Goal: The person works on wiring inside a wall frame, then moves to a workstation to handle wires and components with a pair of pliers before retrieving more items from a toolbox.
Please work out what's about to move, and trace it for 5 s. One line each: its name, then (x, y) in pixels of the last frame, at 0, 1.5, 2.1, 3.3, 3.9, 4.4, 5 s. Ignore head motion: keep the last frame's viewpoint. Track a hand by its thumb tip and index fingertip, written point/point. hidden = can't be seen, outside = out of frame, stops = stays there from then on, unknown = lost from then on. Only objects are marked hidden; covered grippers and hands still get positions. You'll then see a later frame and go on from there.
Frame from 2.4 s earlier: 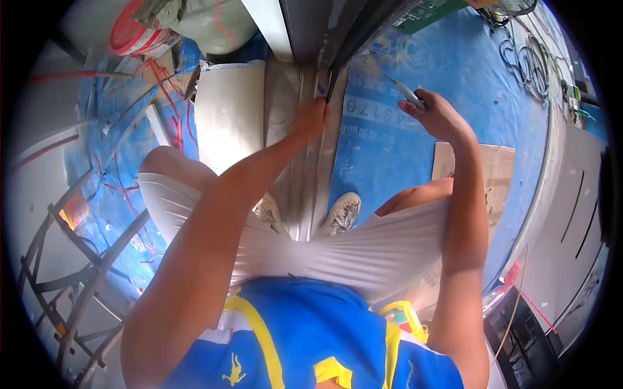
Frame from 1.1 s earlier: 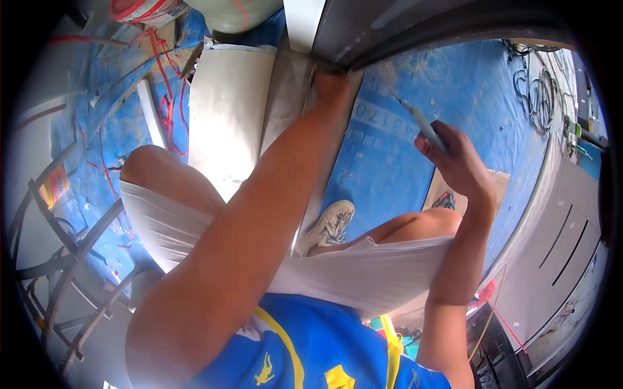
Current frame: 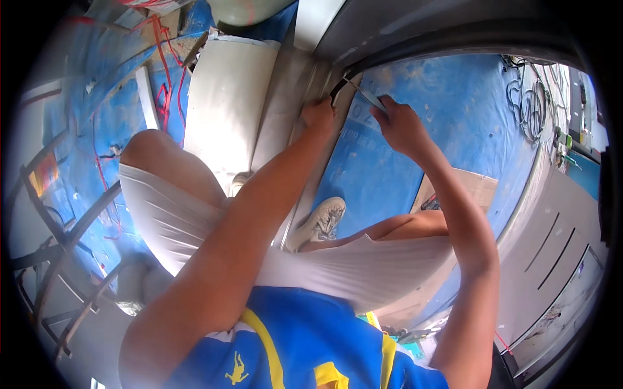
light blue utility knife: (371, 98) (346, 110) (338, 110) (334, 113) (332, 116) (380, 118) (363, 81)
long black rubber seal strip: (349, 76) (349, 83) (345, 83) (341, 86) (335, 82) (353, 69) (367, 76)
short black rubber strip piece: hidden hidden hidden hidden hidden (355, 133) (339, 144)
left hand: (330, 98)/(332, 102) (326, 102)/(324, 105) (320, 103)/(319, 104) (319, 108)/(319, 108) (304, 108)/(304, 106) (354, 133)/(352, 129) (346, 76)/(344, 72)
right hand: (375, 113)/(380, 109) (350, 119)/(355, 113) (347, 123)/(350, 118) (345, 127)/(347, 122) (342, 130)/(345, 125) (380, 125)/(387, 118) (351, 80)/(352, 77)

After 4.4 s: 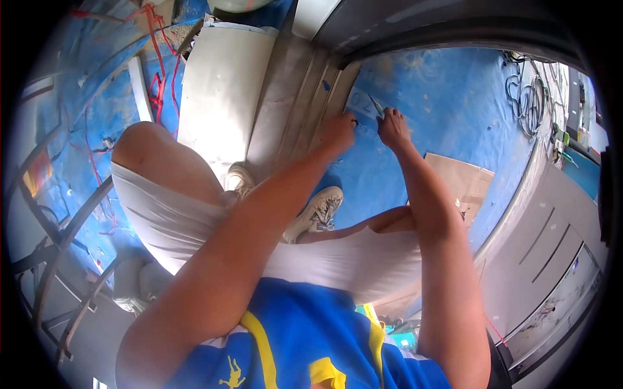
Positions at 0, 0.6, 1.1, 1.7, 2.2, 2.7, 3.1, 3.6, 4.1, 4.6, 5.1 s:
light blue utility knife: (378, 108) (361, 70) (363, 70) (364, 67) (384, 121) stops
long black rubber seal strip: (352, 58) (367, 66) (362, 61) (358, 60) (344, 62) (348, 57) (341, 51) (342, 47) (344, 45) (348, 43) (351, 43)
short black rubber strip piece: (353, 123) (339, 133) stops
left hand: (353, 122)/(350, 118) (345, 65)/(343, 61) (348, 64)/(335, 63) (347, 61)/(334, 60) (333, 63)/(322, 60) (304, 93)/(298, 78) (298, 96)/(297, 76) stops
right hand: (379, 114)/(385, 108) (350, 69)/(352, 66) (354, 64)/(358, 65) (350, 63)/(374, 61) (336, 56)/(364, 51) (341, 59)/(359, 49) (338, 59)/(360, 50) (339, 54)/(362, 49) (340, 54)/(363, 49) (345, 52)/(370, 48) (351, 52)/(372, 46)

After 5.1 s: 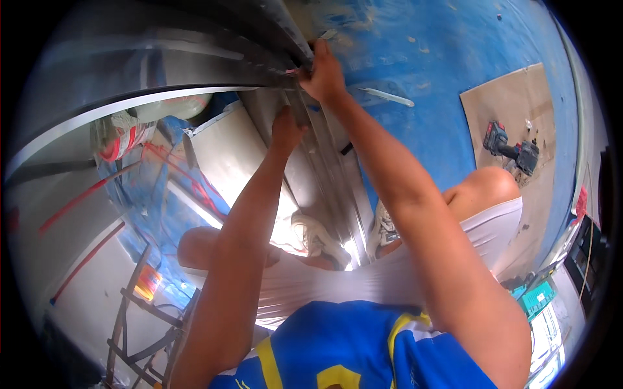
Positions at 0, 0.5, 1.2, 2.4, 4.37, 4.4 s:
long black rubber seal strip: (297, 58) (304, 57) (311, 52) (317, 51) (318, 36) (318, 37)
left hand: (305, 126)/(292, 111) (308, 125)/(295, 112) (315, 67)/(321, 70) (314, 58)/(320, 57) (306, 49)/(321, 49) (305, 49)/(320, 48)
right hand: (300, 68)/(310, 47) (300, 69)/(314, 48) (299, 66)/(313, 46) (307, 54)/(314, 41) (303, 43)/(313, 32) (304, 43)/(314, 33)

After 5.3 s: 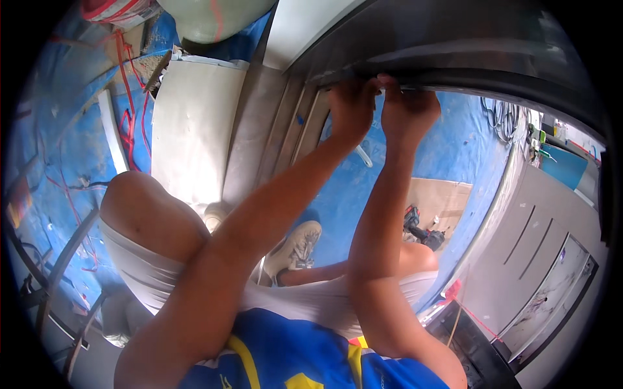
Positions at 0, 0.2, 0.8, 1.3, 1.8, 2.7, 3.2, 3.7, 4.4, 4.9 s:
long black rubber seal strip: (394, 79) (400, 77) (408, 81) (416, 81) (419, 80) (427, 82) (413, 80) (401, 79) (376, 82) (422, 81)
short black rubber strip piece: (305, 165) (305, 165) (305, 165) (305, 165) (305, 165) (305, 165) (305, 165) (305, 165) (305, 165) (325, 168)
left hand: (377, 83)/(377, 96) (382, 79)/(383, 96) (386, 83)/(387, 98) (404, 91)/(402, 106) (410, 89)/(411, 103) (408, 85)/(408, 101) (403, 83)/(406, 96) (394, 80)/(394, 85) (322, 117)/(328, 127) (315, 157)/(310, 155)
right hand: (388, 75)/(398, 75) (391, 76)/(404, 75) (415, 83)/(432, 72) (432, 83)/(457, 70) (441, 78)/(470, 75) (445, 77)/(465, 68) (424, 71)/(454, 65) (398, 75)/(433, 60) (357, 82)/(380, 79) (443, 78)/(465, 80)

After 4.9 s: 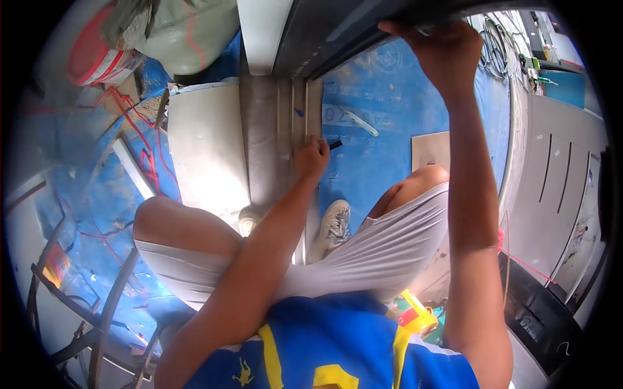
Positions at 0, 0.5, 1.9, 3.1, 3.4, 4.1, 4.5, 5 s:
light blue utility knife: (361, 123) (361, 123) (446, 272) (499, 313) (480, 312) (486, 297) (487, 292) (523, 42)
left hand: (325, 142)/(320, 142) (329, 155)/(323, 142) (150, 312)/(150, 289) unknown
right hand: (389, 29)/(411, 23) (360, 121)/(367, 104) (453, 280)/(446, 279) (503, 314)/(500, 317) (483, 316)/(479, 321) (490, 299)/(486, 306) (490, 295)/(487, 302) (539, 34)/(522, 46)

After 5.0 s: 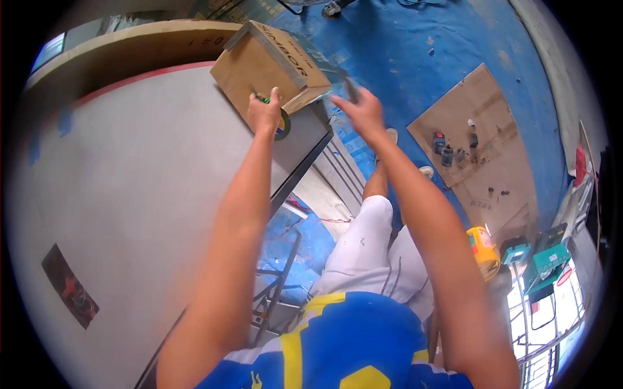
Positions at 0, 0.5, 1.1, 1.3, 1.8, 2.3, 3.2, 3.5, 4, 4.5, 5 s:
light blue utility knife: (349, 88) (300, 70) (474, 239) (474, 269) (472, 285) (501, 291) (548, 285) (563, 294) (565, 289) (570, 285) (559, 283)
green cutting disc: (279, 124) (336, 199) (422, 211) (461, 227) (532, 234) (571, 207) (582, 277) (580, 293) (581, 283) (575, 288) (565, 292)
teal pen: (257, 94) (345, 187) hidden hidden hidden hidden hidden hidden (578, 288) hidden hidden
small green bit holder: (265, 100) (328, 169) (446, 192) (489, 223) (546, 238) (578, 212) (584, 280) (578, 295) (574, 296) hidden hidden
metal L-shaped square ruler: (271, 51) (283, 51) (499, 253) (497, 291) (503, 298) (524, 305) (558, 306) (571, 311) (571, 304) (573, 299) (562, 299)
left hand: (276, 87)/(262, 98) (311, 158)/(327, 167) (415, 146)/(415, 167) (463, 170)/(460, 188) (538, 195)/(532, 212) (572, 182)/(569, 193) (583, 260)/(581, 266) (576, 280)/(575, 283) (574, 275)/(573, 275) (574, 271)/(572, 270) (567, 283)/(566, 281)
right hand: (334, 100)/(349, 98) (301, 91)/(312, 87) (470, 239)/(466, 242) (469, 269)/(464, 270) (473, 286)/(470, 286) (503, 291)/(503, 292) (549, 287)/(549, 284) (567, 293)/(565, 289) (570, 285)/(569, 283) (575, 285)/(572, 280) (563, 283)/(563, 278)

